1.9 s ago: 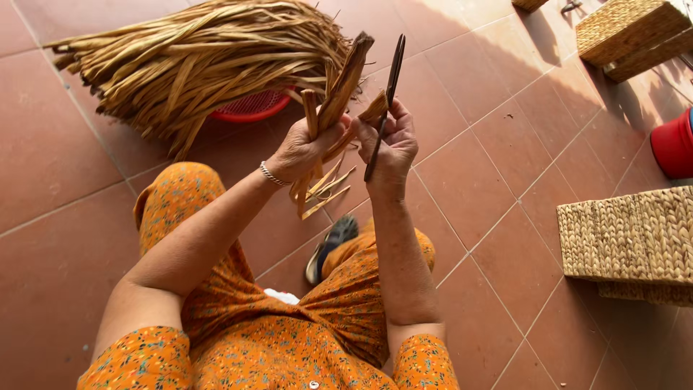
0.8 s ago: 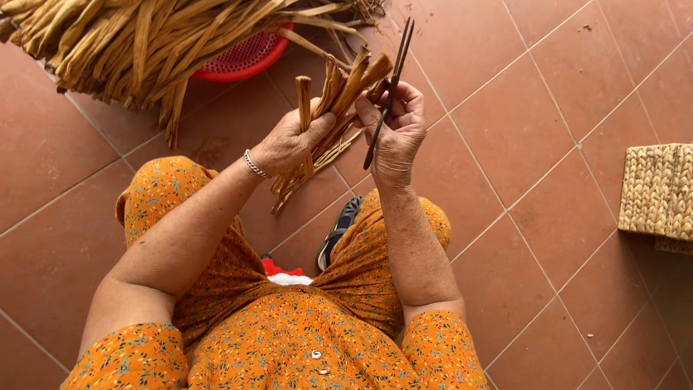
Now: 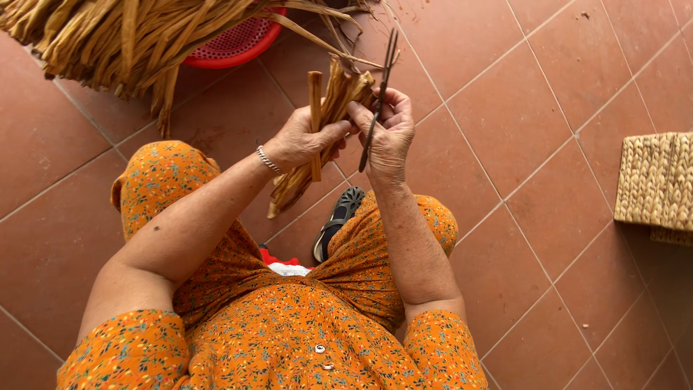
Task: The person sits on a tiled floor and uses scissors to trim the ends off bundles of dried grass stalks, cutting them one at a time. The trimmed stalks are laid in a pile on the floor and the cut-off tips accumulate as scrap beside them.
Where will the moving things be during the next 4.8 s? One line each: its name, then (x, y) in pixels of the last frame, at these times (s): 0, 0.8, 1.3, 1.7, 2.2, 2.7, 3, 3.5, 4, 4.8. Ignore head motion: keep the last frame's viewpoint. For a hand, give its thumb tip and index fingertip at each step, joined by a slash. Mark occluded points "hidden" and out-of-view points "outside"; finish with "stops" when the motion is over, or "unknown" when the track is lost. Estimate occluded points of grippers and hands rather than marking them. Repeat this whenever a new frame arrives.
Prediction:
trimmed bundle of dried stalks: (327, 119) (126, 129) (70, 122) (62, 83) (10, 88) (0, 98) (5, 100) (5, 112) (14, 111) (14, 64)
small black scissors: (379, 103) (371, 131) (351, 118) (342, 125) stops
red plastic basket: (233, 35) (233, 35) (233, 35) (233, 35) (241, 51) (211, 22) stops
large pile of dried stalks: (135, 32) (135, 32) (135, 32) (135, 32) outside outside outside outside (182, 13) (182, 13)
left hand: (345, 122)/(353, 125) (65, 51)/(84, 75) (38, 84)/(75, 102) (66, 56)/(101, 68) (20, 75)/(56, 74) (24, 90)/(62, 90) (39, 96)/(72, 92) (41, 111)/(69, 104) (49, 110)/(74, 106) (48, 51)/(65, 45)
right hand: (358, 105)/(378, 92) (366, 139)/(378, 119) (351, 115)/(355, 105) (296, 73)/(294, 53) (250, 105)/(244, 82) outside outside (190, 11)/(197, 9) (215, 1)/outside outside

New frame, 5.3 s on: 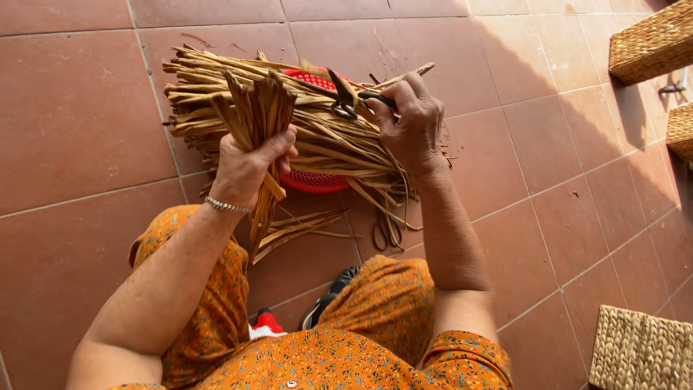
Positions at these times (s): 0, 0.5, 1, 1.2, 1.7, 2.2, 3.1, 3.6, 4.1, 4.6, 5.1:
trimmed bundle of dried stalks: (262, 141) (318, 151) (320, 151) (304, 147) (204, 190) (298, 184) (360, 225) (365, 236) (375, 241) (372, 246) (368, 240)
large black-handled scissors: (352, 100) (370, 130) (342, 139) (325, 140) (236, 138) (327, 168) (409, 254) (399, 264) (406, 275) (421, 285) (405, 268)
single bent dried stalk: (341, 87) (391, 158) (371, 162) (382, 187) (370, 123) hidden hidden hidden hidden hidden hidden
left hand: (289, 137)/(291, 131) (353, 156)/(348, 150) (354, 150)/(353, 145) (325, 145)/(322, 135) (227, 131)/(223, 129) (333, 162)/(329, 160) (387, 226)/(385, 220) (395, 245)/(393, 233) (405, 241)/(403, 238) (400, 237)/(398, 240) (394, 237)/(395, 233)
right hand: (374, 96)/(387, 98) (431, 155)/(426, 161) (369, 170)/(380, 163) (406, 150)/(405, 149) (395, 117)/(397, 113) (331, 195)/(353, 176) (415, 290)/(397, 239) (397, 301)/(394, 251) (397, 296)/(395, 266) (421, 322)/(403, 272) (403, 301)/(399, 258)

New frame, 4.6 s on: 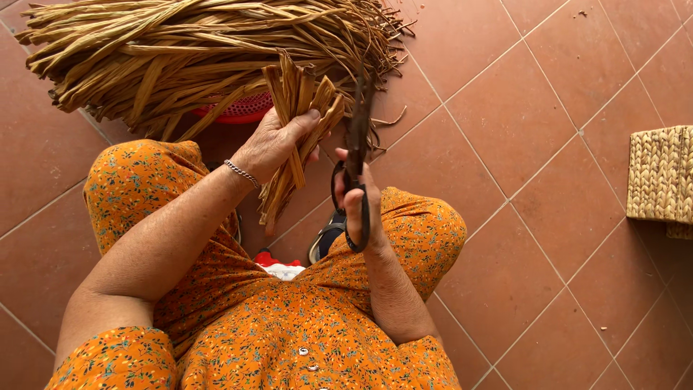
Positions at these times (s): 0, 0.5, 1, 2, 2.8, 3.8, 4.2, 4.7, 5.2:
large black-handled scissors: (356, 157) (340, 147) (345, 150) (348, 145) (347, 145) (356, 142) (343, 147) (352, 148) (348, 153)
left hand: (317, 112)/(323, 118) (316, 116)/(319, 112) (325, 120)/(329, 118) (324, 116)/(321, 111) (325, 108)/(317, 100) (319, 105)/(324, 102) (322, 107)/(326, 95) stops
right hand: (358, 195)/(341, 153) (337, 181)/(339, 141) (338, 179)/(336, 153) (344, 174)/(342, 141) (338, 172)/(342, 141) (339, 175)/(351, 139) (333, 175)/(349, 140) (337, 172)/(355, 148) (340, 179)/(348, 144)

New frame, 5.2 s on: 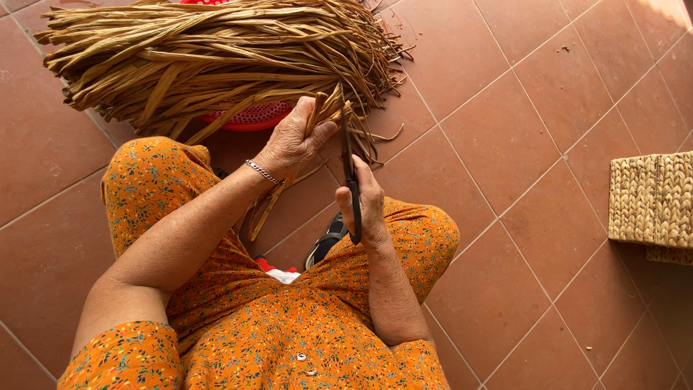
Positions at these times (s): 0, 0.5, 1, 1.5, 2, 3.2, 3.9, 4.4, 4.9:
trimmed bundle of dried stalks: (303, 146) (325, 143) (325, 172) (352, 152) (377, 201) (260, 110) (343, 122) (358, 126) (345, 108)
large black-handled scissors: (349, 163) (383, 142) (393, 137) (488, 129) (560, 292) (395, 204) (416, 187) (424, 202) (419, 203)
left hand: (333, 127)/(326, 109) (353, 158)/(338, 115) (351, 187)/(366, 133) (332, 197)/(365, 199) (296, 96)/(306, 107) outside (376, 120)/(377, 119) (381, 133)/(383, 132) (358, 126)/(353, 125)
right hand: (341, 186)/(348, 154) (341, 170)/(364, 142) (352, 149)/(365, 141) (430, 126)/(444, 123) (513, 287)/(542, 272) (365, 217)/(390, 190) (379, 199)/(427, 181) (403, 213)/(413, 193) (418, 224)/(409, 195)

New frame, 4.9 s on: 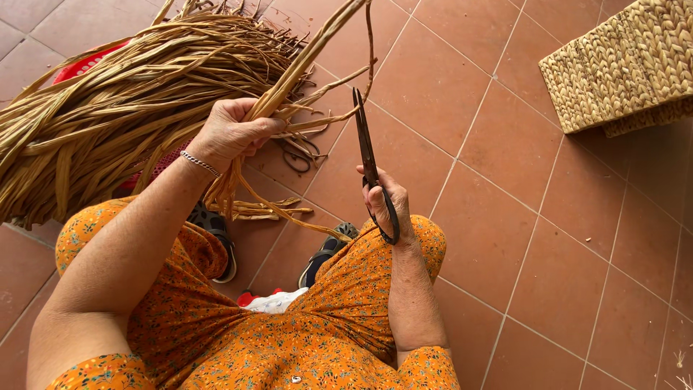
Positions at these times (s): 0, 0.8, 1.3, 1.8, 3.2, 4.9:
trimmed bundle of dried stalks: (260, 114) (263, 128) (270, 131) (270, 135) (283, 148) (451, 130)
large black-handled scissors: (370, 171) (367, 174) (387, 167) (397, 168) (400, 167) (502, 253)
left hand: (280, 124)/(276, 125) (284, 139)/(284, 134) (287, 133)/(291, 137) (286, 142)/(289, 140) (291, 151)/(300, 138) (455, 132)/(465, 128)
right hand: (375, 190)/(361, 168) (360, 193)/(360, 170) (387, 185)/(375, 161) (392, 183)/(378, 172) (409, 180)/(385, 163) (515, 274)/(485, 234)

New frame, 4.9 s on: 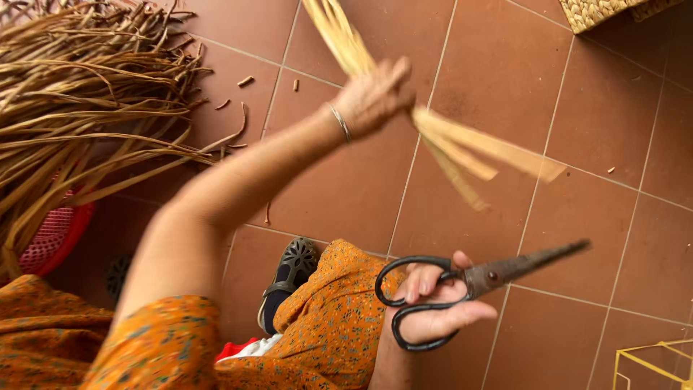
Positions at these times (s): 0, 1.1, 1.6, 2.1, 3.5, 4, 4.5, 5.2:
trimmed bundle of dried stalks: (395, 97) (337, 147) stops
large black-handled scissors: (476, 282) (385, 193) (273, 154) (254, 149) (177, 183) (135, 227) (157, 192) (177, 174)
left hand: (401, 100)/(414, 91) (67, 180)/(59, 173) unknown
right hand: (494, 318)/(454, 252) (406, 217)/(355, 178) (268, 150)/(268, 152) (242, 146)/(253, 150) (160, 207)/(179, 186) (147, 258)/(143, 217) (155, 227)/(154, 193) (125, 248)/(158, 163)

